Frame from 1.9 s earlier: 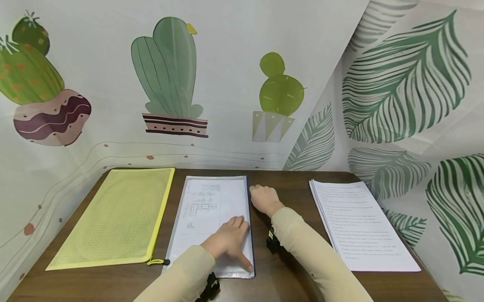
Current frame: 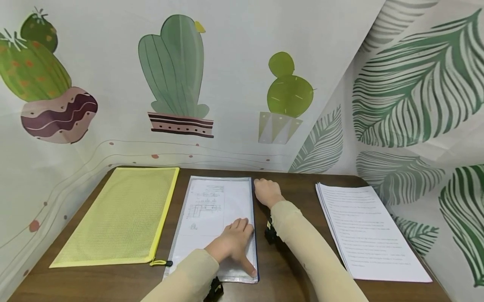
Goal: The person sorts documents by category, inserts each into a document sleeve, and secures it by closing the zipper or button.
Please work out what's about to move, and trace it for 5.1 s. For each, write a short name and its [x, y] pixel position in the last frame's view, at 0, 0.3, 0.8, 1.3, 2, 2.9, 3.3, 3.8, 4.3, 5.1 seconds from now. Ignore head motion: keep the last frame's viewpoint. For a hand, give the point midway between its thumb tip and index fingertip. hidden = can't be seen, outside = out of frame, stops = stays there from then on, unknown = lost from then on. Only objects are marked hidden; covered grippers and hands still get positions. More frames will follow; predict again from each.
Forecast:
clear document pouch with blue zipper: [217, 222] [217, 222] [217, 223] [217, 223] [217, 223] [217, 218] [215, 216] stops
right hand: [260, 189] [259, 187] [259, 185] [258, 182] [257, 180] [257, 192] [260, 199] [269, 205] [281, 206] [314, 207]

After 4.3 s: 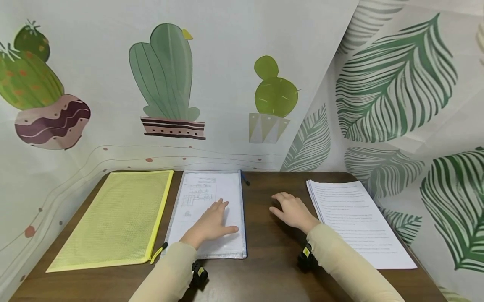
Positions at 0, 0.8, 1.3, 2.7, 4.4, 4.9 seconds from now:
stack of printed text pages: [355, 221] [355, 221] [355, 221] [350, 222] hidden [322, 215]
left hand: [233, 216] [199, 210] [186, 210] [161, 217] [151, 219] [148, 218]
right hand: [273, 203] [304, 202] [325, 205] [371, 220] unknown

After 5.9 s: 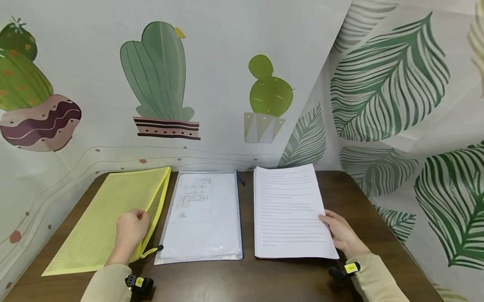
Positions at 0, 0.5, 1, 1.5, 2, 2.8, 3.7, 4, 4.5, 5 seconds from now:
yellow mesh zipper pouch: [115, 219] [116, 219] [119, 218] [122, 217] [123, 217] [124, 216] [125, 217] [126, 217] [127, 217] [130, 220]
stack of printed text pages: [290, 211] [280, 211] [266, 210] [248, 212] [231, 213] [212, 213] [202, 210] [199, 208] [197, 206] [193, 205]
left hand: [144, 217] [145, 216] [147, 214] [150, 213] [150, 212] [151, 212] [155, 217] [157, 216] [160, 216] [164, 216]
right hand: [320, 213] [309, 211] [292, 209] [275, 209] [258, 208] [240, 205] [231, 202] [229, 201] [228, 200] [224, 201]

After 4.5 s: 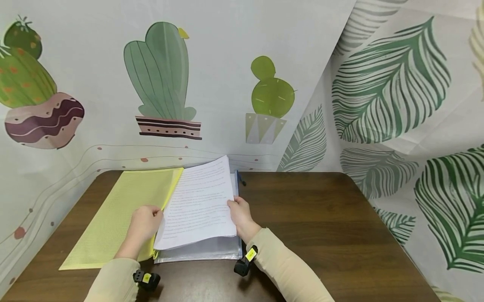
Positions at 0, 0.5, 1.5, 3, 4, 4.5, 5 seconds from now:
yellow mesh zipper pouch: [128, 216] [131, 218] [129, 220] [139, 218] [147, 216] stops
stack of printed text pages: [197, 206] [193, 204] [191, 211] [188, 209] [185, 210] [183, 208] [179, 207]
left hand: [161, 215] [165, 214] [165, 221] [173, 216] [179, 214] stops
right hand: [229, 200] [224, 201] [222, 210] [219, 211] [215, 211] [212, 210] [210, 210]

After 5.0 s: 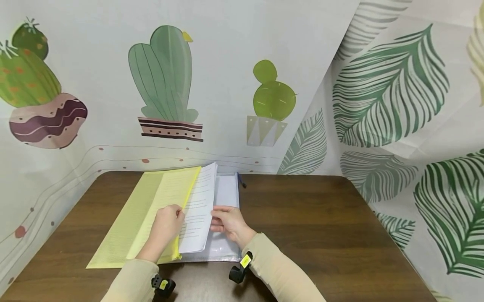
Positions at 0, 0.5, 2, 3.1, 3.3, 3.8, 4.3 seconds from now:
yellow mesh zipper pouch: [150, 216] [151, 216] [157, 215] stops
stack of printed text pages: [179, 208] [176, 209] [167, 210] [162, 212] stops
right hand: [210, 211] [207, 211] [198, 210] [195, 213] [195, 214] [197, 216] [198, 235]

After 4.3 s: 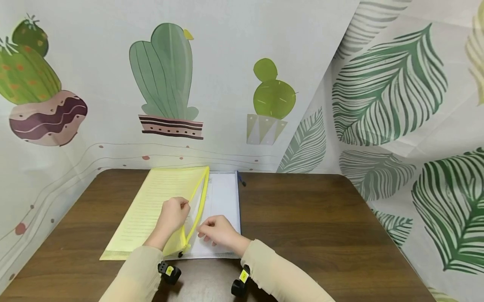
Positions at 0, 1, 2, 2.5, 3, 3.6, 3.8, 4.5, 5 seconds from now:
left hand: [188, 205] [190, 206] [198, 236] [196, 242] stops
right hand: [198, 233] [192, 254] [199, 255] [202, 258] [202, 256] [204, 248] [204, 246] [205, 240] [206, 237]

